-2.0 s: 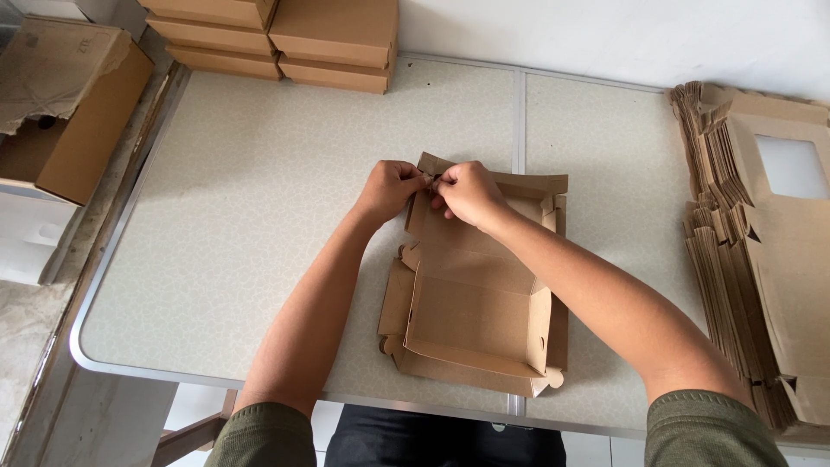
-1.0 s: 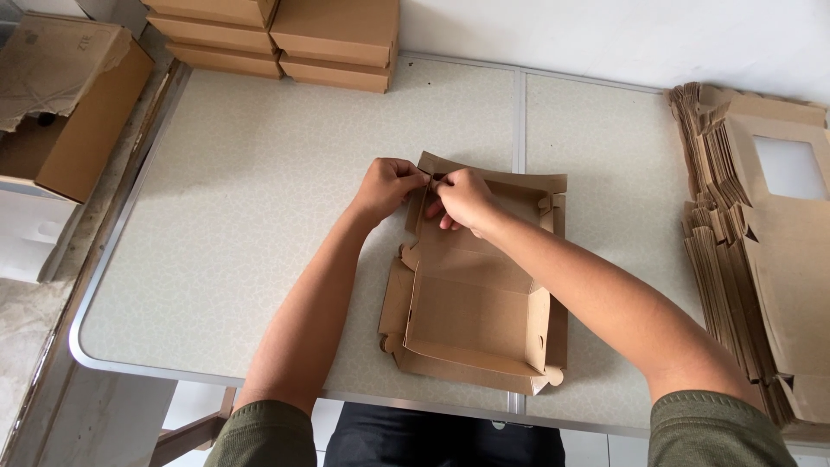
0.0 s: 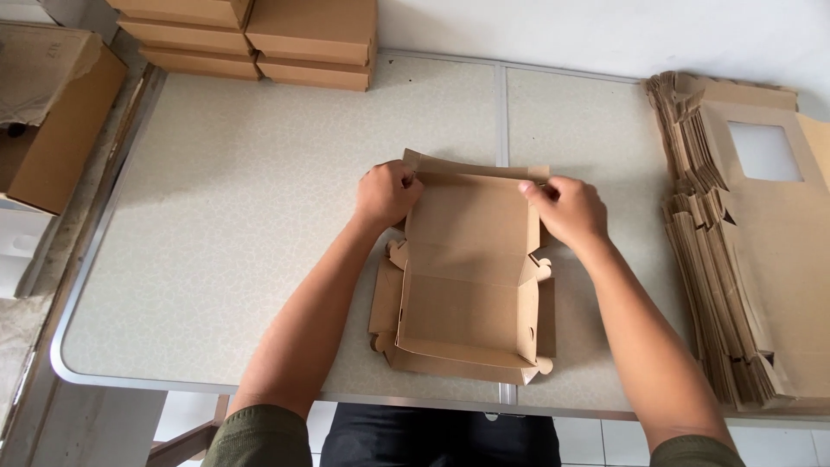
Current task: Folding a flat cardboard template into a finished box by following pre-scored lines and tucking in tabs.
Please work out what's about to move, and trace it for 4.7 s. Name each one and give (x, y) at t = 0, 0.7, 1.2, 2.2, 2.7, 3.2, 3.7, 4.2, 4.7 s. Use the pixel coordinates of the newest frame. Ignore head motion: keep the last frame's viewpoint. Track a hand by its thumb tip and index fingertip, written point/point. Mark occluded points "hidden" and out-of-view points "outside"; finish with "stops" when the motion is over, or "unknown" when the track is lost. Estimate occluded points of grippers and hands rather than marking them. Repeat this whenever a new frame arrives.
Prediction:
brown cardboard clamshell box: (469, 266) (473, 257) (475, 252) (469, 251) (465, 249) (460, 241) (462, 239) (462, 242) (460, 250)
left hand: (411, 185)/(401, 196) (411, 174)/(402, 188) (422, 171)/(399, 183) (534, 303)/(490, 303) (504, 286)/(487, 294) (510, 271)/(507, 277) (515, 262)/(515, 269) (520, 270)/(512, 274) (517, 281)/(508, 284)
right hand: (528, 186)/(545, 210) (535, 193)/(546, 207) (553, 262)/(543, 239) (527, 273)/(530, 247) (525, 267)/(525, 248) (522, 273)/(519, 248) (526, 272)/(523, 253) (524, 282)/(521, 260) (524, 278)/(518, 263)

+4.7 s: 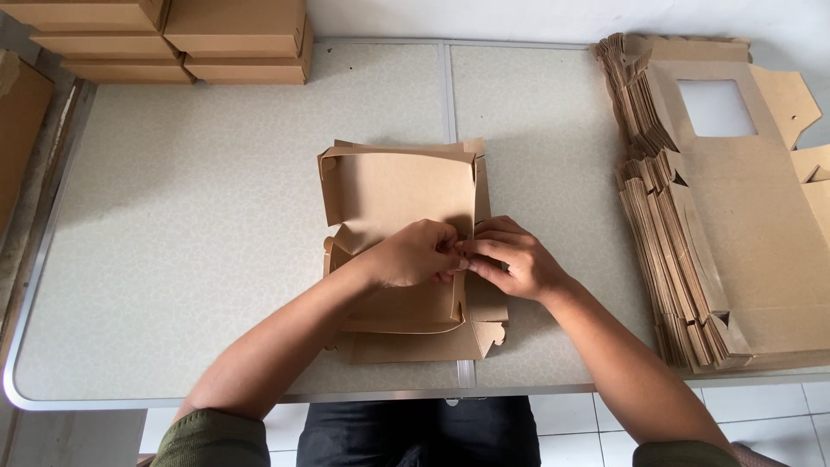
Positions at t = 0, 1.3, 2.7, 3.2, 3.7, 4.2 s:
brown cardboard clamshell box: (399, 239) (403, 227) (420, 220) (427, 219) (437, 213) (445, 210)
left hand: (462, 264)/(452, 268) (332, 229)/(341, 230) (353, 214)/(361, 203) (355, 214)/(370, 200) (373, 207)/(386, 201) (371, 215)/(382, 186)
right hand: (465, 261)/(457, 247) (416, 300)/(422, 303) (378, 305)/(360, 272) (381, 302)/(360, 271) (390, 289)/(369, 261) (395, 291)/(380, 255)

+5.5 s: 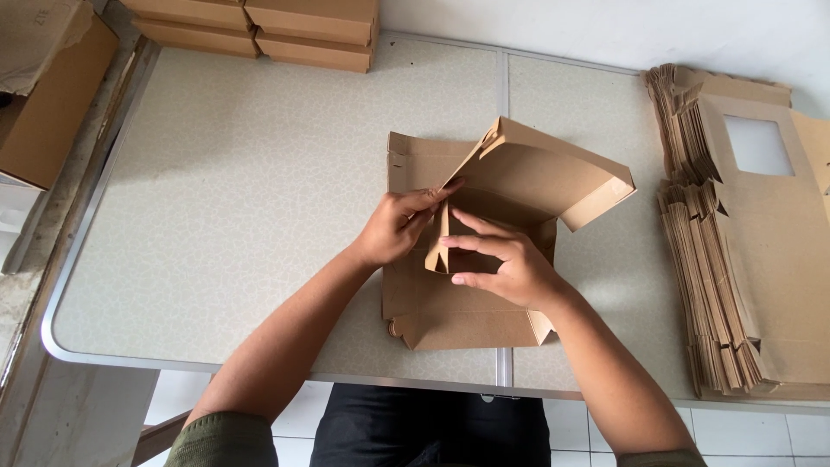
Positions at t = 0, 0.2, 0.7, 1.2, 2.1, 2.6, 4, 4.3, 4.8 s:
brown cardboard clamshell box: (519, 208) (513, 211) (500, 209) (484, 200) (488, 199) (477, 208) (460, 215) (459, 213) (469, 207)
left hand: (439, 208)/(459, 189) (444, 215)/(452, 206) (437, 206)/(431, 212) (407, 172)/(417, 194) (437, 244)/(425, 146) (429, 199)/(423, 152) (386, 178)/(389, 178) (381, 178)/(386, 180) (399, 171)/(394, 158)
right hand: (455, 280)/(444, 242) (447, 283)/(428, 250) (442, 281)/(431, 265) (556, 192)/(561, 187) (540, 203)/(547, 193) (533, 220)/(531, 203) (513, 250)/(517, 212) (519, 241)/(526, 209) (531, 234)/(539, 206)

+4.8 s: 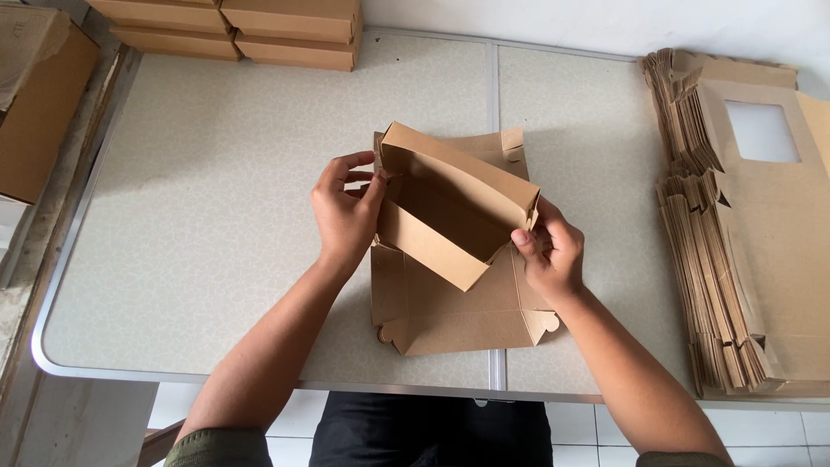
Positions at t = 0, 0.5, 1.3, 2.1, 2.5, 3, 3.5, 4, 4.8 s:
brown cardboard clamshell box: (454, 208) (431, 221) (453, 208) (464, 203) (472, 206) (472, 208) (477, 183) (466, 191) (469, 182)
left hand: (379, 173)/(373, 161) (361, 174)/(367, 178) (379, 176)/(379, 171) (399, 189)/(402, 151) (430, 214)/(409, 144) (433, 223)/(408, 153) (432, 207)/(398, 138) (419, 222)/(394, 199) (414, 196)/(385, 217)
right hand: (520, 233)/(529, 203) (492, 265)/(498, 219) (465, 273)/(523, 199) (511, 241)/(533, 187) (518, 238)/(548, 181) (526, 237)/(537, 188) (532, 216)/(563, 174) (512, 216)/(525, 195) (530, 210)/(531, 185)

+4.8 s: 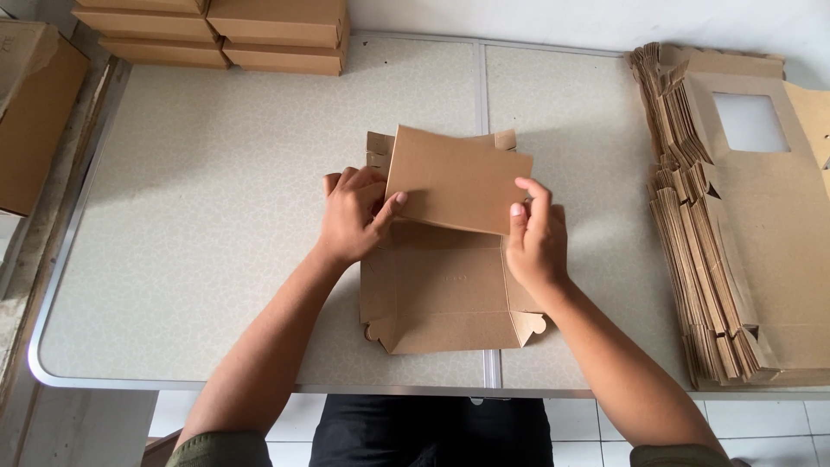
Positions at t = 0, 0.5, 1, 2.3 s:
brown cardboard clamshell box: (458, 182) (461, 194) (482, 198) (428, 200)
left hand: (403, 197)/(375, 218) (428, 236)/(384, 208) (416, 233)/(415, 181) (371, 176)/(376, 145)
right hand: (519, 207)/(519, 183) (526, 197)/(539, 165) (551, 225)/(564, 164) (465, 253)/(487, 186)

